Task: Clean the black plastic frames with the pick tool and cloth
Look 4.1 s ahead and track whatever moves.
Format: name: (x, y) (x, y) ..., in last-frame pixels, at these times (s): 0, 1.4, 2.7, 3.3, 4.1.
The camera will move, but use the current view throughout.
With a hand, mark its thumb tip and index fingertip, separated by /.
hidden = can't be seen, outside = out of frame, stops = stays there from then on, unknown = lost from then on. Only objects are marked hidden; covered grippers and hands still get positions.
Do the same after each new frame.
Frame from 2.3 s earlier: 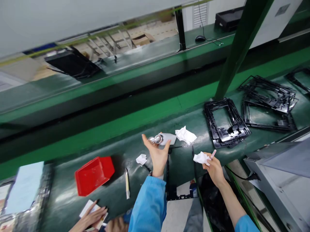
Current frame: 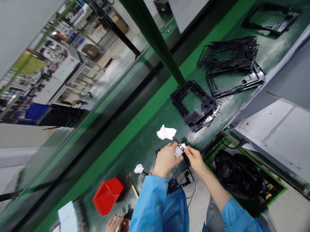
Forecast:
black plastic frame: (176, 166) (176, 166) (175, 166) (164, 182) (173, 180)
white cleaning cloth: (184, 147) (185, 148) (180, 149) (177, 154) (183, 163)
pink pick tool: hidden hidden (183, 154) (180, 160) (186, 170)
solvent dispenser bottle with metal lid: (178, 151) (164, 149) (144, 133) stops
left hand: (180, 155)/(178, 150) (168, 148)/(162, 139) (161, 165)/(158, 165) (146, 172)/(150, 177) (148, 169)/(152, 170)
right hand: (184, 148)/(181, 150) (190, 149)/(184, 147) (185, 149)/(179, 148) (181, 151)/(175, 152) (186, 158)/(181, 159)

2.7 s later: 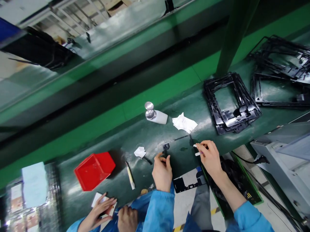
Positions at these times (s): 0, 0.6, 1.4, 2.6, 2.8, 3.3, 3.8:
black plastic frame: (184, 162) (174, 178) (182, 178) outside hidden hidden hidden
white cleaning cloth: (196, 147) (191, 151) (195, 163) hidden hidden hidden hidden
pink pick tool: (198, 154) (194, 159) (198, 171) hidden hidden hidden hidden
left hand: (169, 156)/(164, 155) (154, 161)/(155, 167) (155, 158)/(158, 159) unknown
right hand: (201, 148)/(195, 146) (196, 150)/(190, 148) (200, 159)/(194, 158) unknown

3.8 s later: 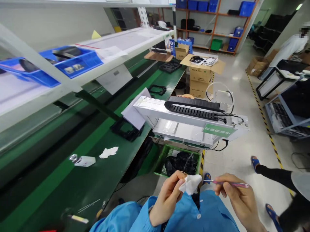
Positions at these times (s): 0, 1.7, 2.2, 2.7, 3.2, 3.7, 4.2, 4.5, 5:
black plastic frame: (186, 174) outside (269, 110) (245, 87) (228, 72) (195, 73) (174, 79) (170, 79) (169, 79)
white cleaning cloth: (190, 184) outside (282, 115) (252, 84) (231, 70) (202, 63) (177, 70) (168, 77) (162, 79)
pink pick tool: (230, 184) outside hidden hidden hidden hidden hidden hidden hidden
left hand: (183, 179)/(183, 189) outside (288, 110)/(279, 117) unknown
right hand: (227, 182)/(215, 181) outside unknown

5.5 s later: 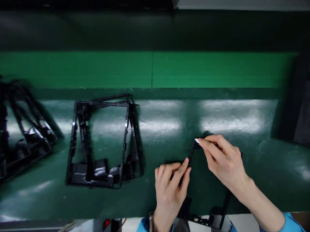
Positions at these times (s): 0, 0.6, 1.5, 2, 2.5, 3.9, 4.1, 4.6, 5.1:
black plastic frame: (209, 182) (210, 183) (210, 184) (210, 182) (211, 183) (208, 186) (208, 185) (207, 188) (206, 189)
white cleaning cloth: (198, 140) (197, 146) (196, 144) (195, 150) (196, 150) (196, 149) (193, 160) (193, 163) (191, 165)
left hand: (185, 167)/(189, 160) (186, 168)/(190, 160) (186, 168)/(189, 159) (186, 167)/(189, 159) (186, 167)/(189, 160) (180, 181)/(185, 178) stops
right hand: (207, 144)/(198, 140) (207, 148)/(197, 143) (206, 152)/(196, 148) (204, 157)/(194, 152) (203, 158)/(194, 153) (203, 158)/(194, 155) (202, 163)/(192, 159) (201, 163)/(193, 161) (200, 168)/(192, 164)

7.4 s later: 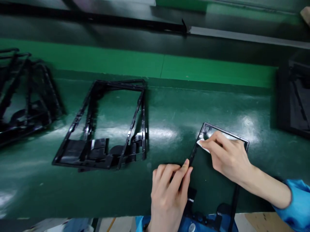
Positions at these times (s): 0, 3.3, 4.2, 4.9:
black plastic frame: (217, 177) (217, 166) (216, 178) (215, 177)
right hand: (210, 149)/(199, 148) (206, 146)/(199, 147) (211, 151)/(198, 151) (213, 142)/(204, 142)

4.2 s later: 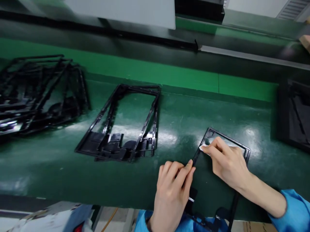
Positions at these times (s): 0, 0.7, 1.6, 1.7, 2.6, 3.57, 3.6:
white cleaning cloth: (203, 148) (205, 144) (206, 140) (202, 149) (202, 149) (203, 148) (200, 153)
right hand: (213, 155)/(201, 154) (215, 146)/(207, 146) (216, 146)/(207, 147) (216, 148)/(206, 149) (211, 155)/(202, 157) stops

